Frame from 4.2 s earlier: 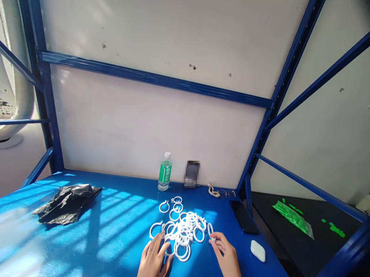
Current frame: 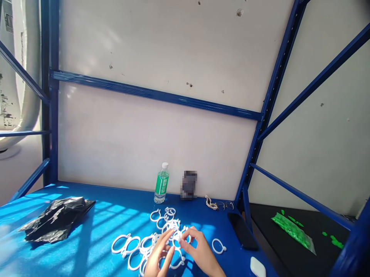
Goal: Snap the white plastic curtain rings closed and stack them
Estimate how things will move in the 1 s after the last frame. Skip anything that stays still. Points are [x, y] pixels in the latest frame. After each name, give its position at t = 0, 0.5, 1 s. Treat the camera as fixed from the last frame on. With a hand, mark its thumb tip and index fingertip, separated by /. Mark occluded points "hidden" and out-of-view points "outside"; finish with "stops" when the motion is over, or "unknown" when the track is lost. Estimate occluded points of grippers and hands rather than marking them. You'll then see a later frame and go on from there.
white plastic curtain ring: [184, 237] [188, 266] [185, 260]
right hand: [179, 238]/[179, 245] [192, 259]/[190, 275] [195, 250]/[192, 266]

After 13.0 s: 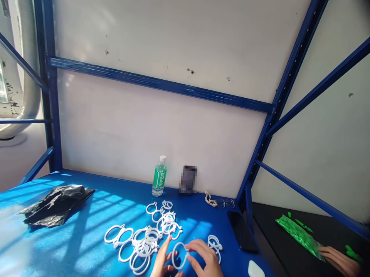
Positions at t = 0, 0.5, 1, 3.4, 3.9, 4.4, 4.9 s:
white plastic curtain ring: [180, 255] [180, 262] [182, 268] [215, 229] stops
white plastic curtain ring: hidden hidden hidden hidden [175, 245] [178, 253] [179, 259]
right hand: [187, 251]/[183, 248] [188, 258]/[184, 257] [192, 260]/[188, 266] unknown

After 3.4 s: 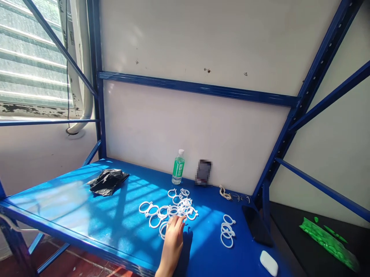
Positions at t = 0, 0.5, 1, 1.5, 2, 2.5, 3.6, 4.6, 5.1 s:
white plastic curtain ring: hidden [191, 226] [194, 232] [194, 237] [194, 239] [224, 223] hidden hidden hidden
white plastic curtain ring: [191, 214] [191, 214] [191, 214] [191, 214] [191, 214] [191, 214] [193, 226] [194, 240] [194, 242]
left hand: [180, 221]/[187, 217] [192, 231]/[193, 232] [196, 239]/[194, 224] [199, 244]/[198, 226] [202, 247]/[198, 230] [189, 233]/[191, 224] [192, 232]/[192, 223] [200, 250]/[199, 228] [200, 251]/[199, 234]

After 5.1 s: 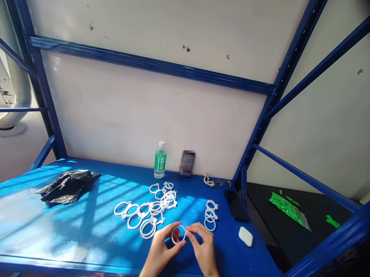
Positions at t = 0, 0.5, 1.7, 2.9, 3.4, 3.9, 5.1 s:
white plastic curtain ring: [179, 234] [178, 235] [211, 214] hidden hidden hidden hidden
white plastic curtain ring: [147, 229] [147, 229] [155, 226] [181, 227] [189, 219] [187, 220] [185, 225]
left hand: [185, 239]/[184, 224] [184, 239]/[184, 225] [163, 226]/[163, 223] [184, 224]/[186, 223] [169, 217]/[169, 212] [185, 227]/[183, 208] [189, 226]/[187, 223]
right hand: [187, 230]/[183, 232] [187, 229]/[185, 234] [208, 214]/[204, 212] [186, 222]/[183, 221] [194, 216]/[192, 214] [192, 217]/[191, 214] [193, 220]/[191, 223]

